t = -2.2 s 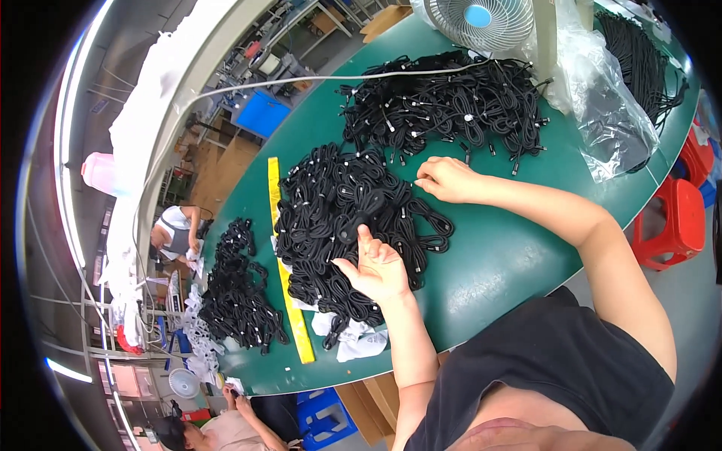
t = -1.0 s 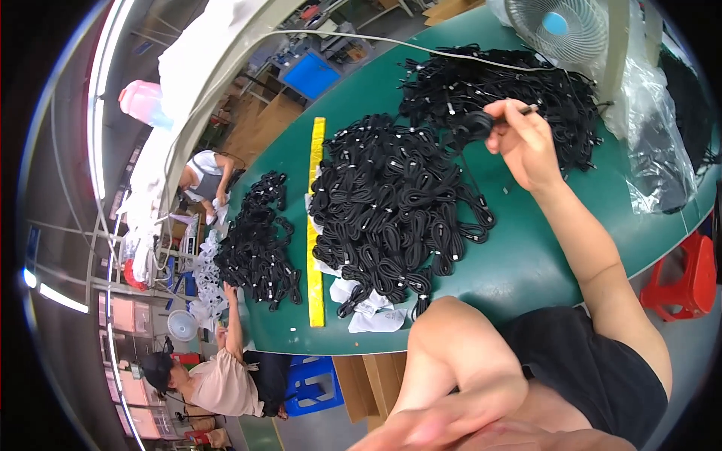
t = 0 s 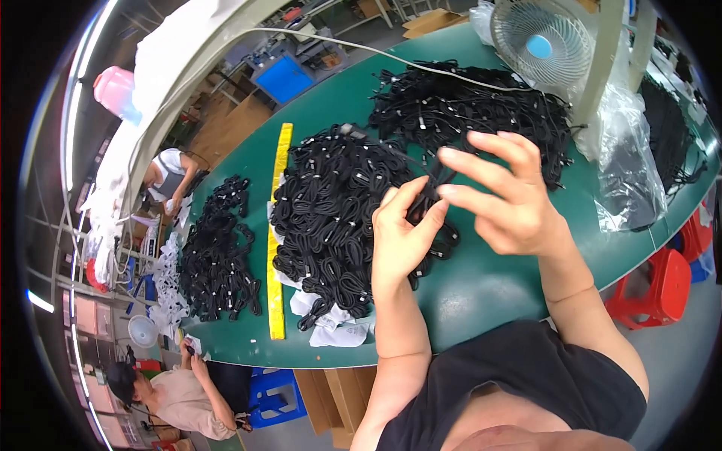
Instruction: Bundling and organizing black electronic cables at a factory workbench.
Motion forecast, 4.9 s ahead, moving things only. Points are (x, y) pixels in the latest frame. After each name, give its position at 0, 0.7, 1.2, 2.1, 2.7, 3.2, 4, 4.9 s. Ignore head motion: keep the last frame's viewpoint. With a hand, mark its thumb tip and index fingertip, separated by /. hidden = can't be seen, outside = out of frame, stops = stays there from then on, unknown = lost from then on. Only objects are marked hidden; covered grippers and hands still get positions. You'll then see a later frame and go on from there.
coiled black cable: (429, 194) (422, 186) (420, 198) (414, 190) (459, 204) (471, 202) (480, 199) (395, 185)
left hand: (442, 206)/(429, 181) (422, 203)/(415, 164) (431, 216)/(424, 178) (403, 198)/(406, 162) (436, 187)/(461, 177) (446, 184)/(474, 190) (488, 221)/(482, 186) (386, 195)/(378, 161)
right hand: (484, 206)/(457, 189) (462, 188)/(469, 177) (457, 216)/(458, 205) (459, 211)/(458, 197) (478, 167)/(466, 147) (477, 142)/(467, 125) (480, 147)/(485, 107) (458, 186)/(460, 172)

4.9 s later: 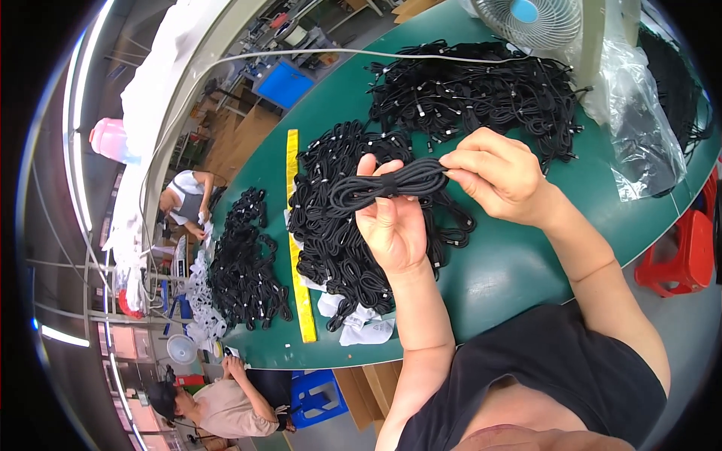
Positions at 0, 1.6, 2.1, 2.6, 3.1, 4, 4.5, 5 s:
coiled black cable: (389, 185) (421, 166) (407, 192) (407, 214) (409, 221) (422, 210) (390, 163) hidden
coiled black cable: hidden hidden (514, 162) (514, 162) (514, 162) (514, 162) (505, 154) (459, 154)
left hand: (382, 196)/(371, 161) (371, 192)/(387, 154) (361, 195)/(343, 174) (366, 190)/(355, 165) (335, 197)/(341, 170) (362, 184)/(368, 172) (355, 172)/(371, 172) (424, 157)/(428, 150)
right hand: (456, 175)/(454, 162) (456, 148)/(442, 132) (435, 176)/(424, 169) (421, 233)/(412, 226) (426, 231)/(418, 202) (424, 224)/(423, 220) (487, 167)/(492, 142) (461, 169)/(457, 147)

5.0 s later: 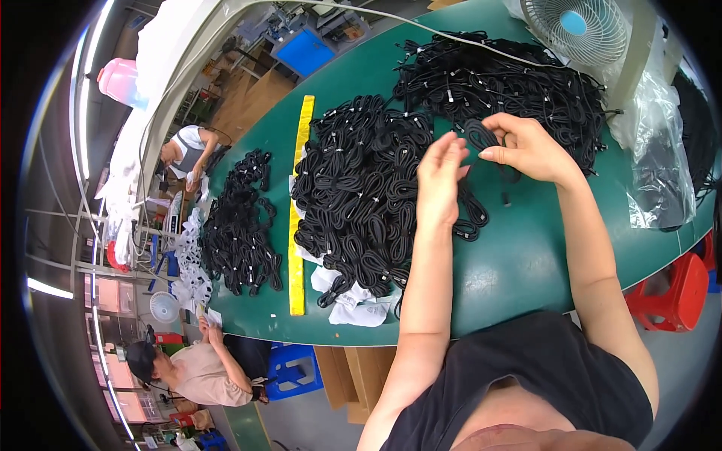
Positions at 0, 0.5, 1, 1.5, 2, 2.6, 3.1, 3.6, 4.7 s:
coiled black cable: (490, 147) (477, 135) (463, 167) (443, 247) (460, 259) (453, 255) (487, 268) (474, 288) (460, 256)
left hand: (452, 143)/(456, 137) (476, 155)/(470, 136) (474, 185)/(454, 162) (430, 283)/(425, 205) (458, 268)/(454, 247) (451, 262)/(449, 239) (472, 271)/(488, 255) (449, 250)/(477, 271) (471, 267)/(462, 239)
right hand: (487, 162)/(486, 139) (487, 159)/(488, 115) (491, 183)/(477, 157) (491, 246)/(504, 250) (494, 279)/(504, 272) (492, 278)/(494, 266) (479, 272)/(486, 240) (479, 270)/(494, 262) (495, 271)/(496, 263)

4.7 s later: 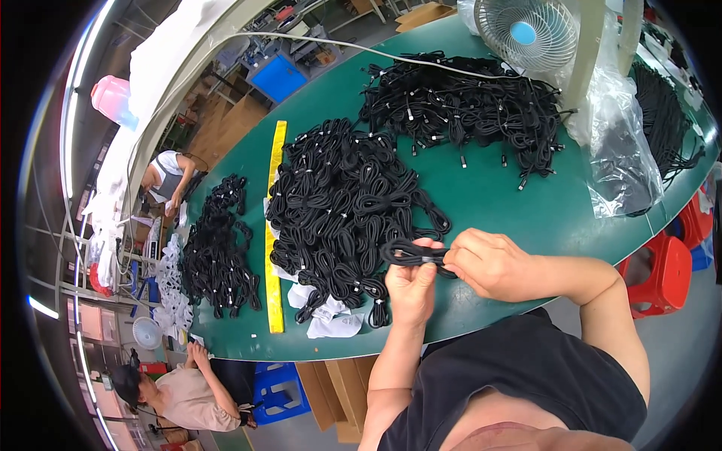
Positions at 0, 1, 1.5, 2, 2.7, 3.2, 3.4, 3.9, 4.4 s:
coiled black cable: (420, 256) (441, 238) (446, 238) (438, 222) (438, 227) (446, 245) (448, 235) (442, 224) (437, 226)
left hand: (433, 267)/(423, 243) (384, 245)/(426, 225) (415, 219)/(435, 221) (401, 208)/(434, 218) (409, 221)/(434, 240) (430, 240)/(454, 259) (423, 232)/(452, 237) (412, 242)/(427, 226) (423, 239)/(397, 214)
right hand: (456, 269)/(455, 260) (462, 239)/(462, 215) (475, 216)/(446, 216) (466, 147)/(442, 159) (451, 161)/(424, 190) (437, 217)/(451, 223) (447, 189)/(450, 207) (452, 190)/(441, 194) (454, 205)/(441, 203)

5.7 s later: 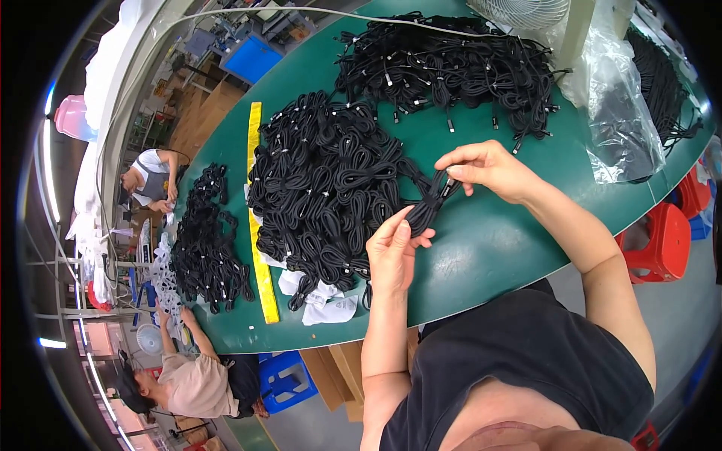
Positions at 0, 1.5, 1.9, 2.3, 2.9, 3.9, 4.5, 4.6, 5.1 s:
coiled black cable: hidden (403, 219) (400, 217) (394, 216) (402, 216) (433, 230) (431, 238) (427, 223) (442, 220)
left hand: (404, 223)/(411, 207) (401, 228)/(400, 195) (413, 229)/(410, 200) (407, 226)/(407, 198) (427, 224)/(422, 210) (436, 245)/(426, 218) (445, 246)/(437, 216) (434, 245)/(424, 212) (442, 243)/(431, 207)
right hand: (450, 173)/(439, 170) (443, 224)/(435, 205) (449, 228)/(448, 216) (442, 227)/(436, 215) (455, 223)/(444, 184) (471, 220)/(461, 207) (463, 242)/(454, 232) (457, 215)/(440, 188) (462, 205)/(441, 180)

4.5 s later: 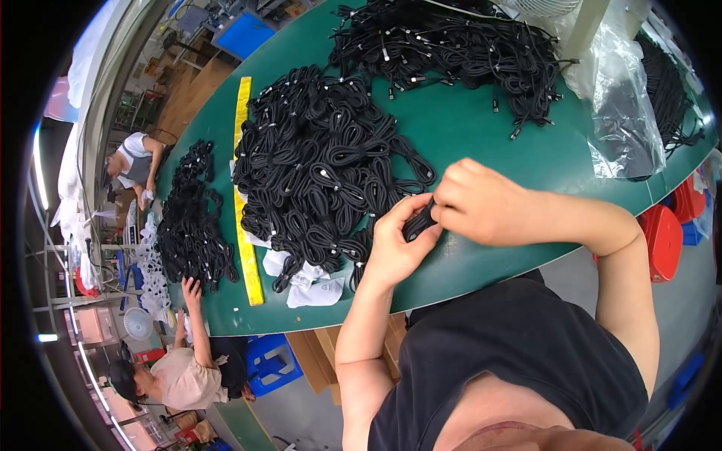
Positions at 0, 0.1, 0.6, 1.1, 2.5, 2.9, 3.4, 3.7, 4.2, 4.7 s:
coiled black cable: (423, 220) (419, 204) (435, 202) (424, 195) (434, 200) (449, 227) (439, 238) (364, 179) hidden hidden
coiled black cable: hidden hidden hidden hidden hidden hidden hidden (535, 98) (477, 158) (426, 236)
left hand: (438, 229)/(431, 197) (426, 227)/(417, 192) (434, 226)/(425, 187) (412, 217)/(411, 198) (411, 221)/(410, 206) (436, 244)/(436, 228) (414, 239)/(420, 227) (340, 206)/(338, 188) (437, 221)/(433, 199) (427, 245)/(427, 220)
right hand: (458, 226)/(449, 215) (453, 197)/(437, 167) (457, 187)/(436, 159) (447, 179)/(435, 172) (456, 181)/(447, 171) (470, 228)/(458, 201) (468, 235)/(466, 220) (537, 116)/(527, 94) (484, 181)/(484, 153) (473, 244)/(474, 235)

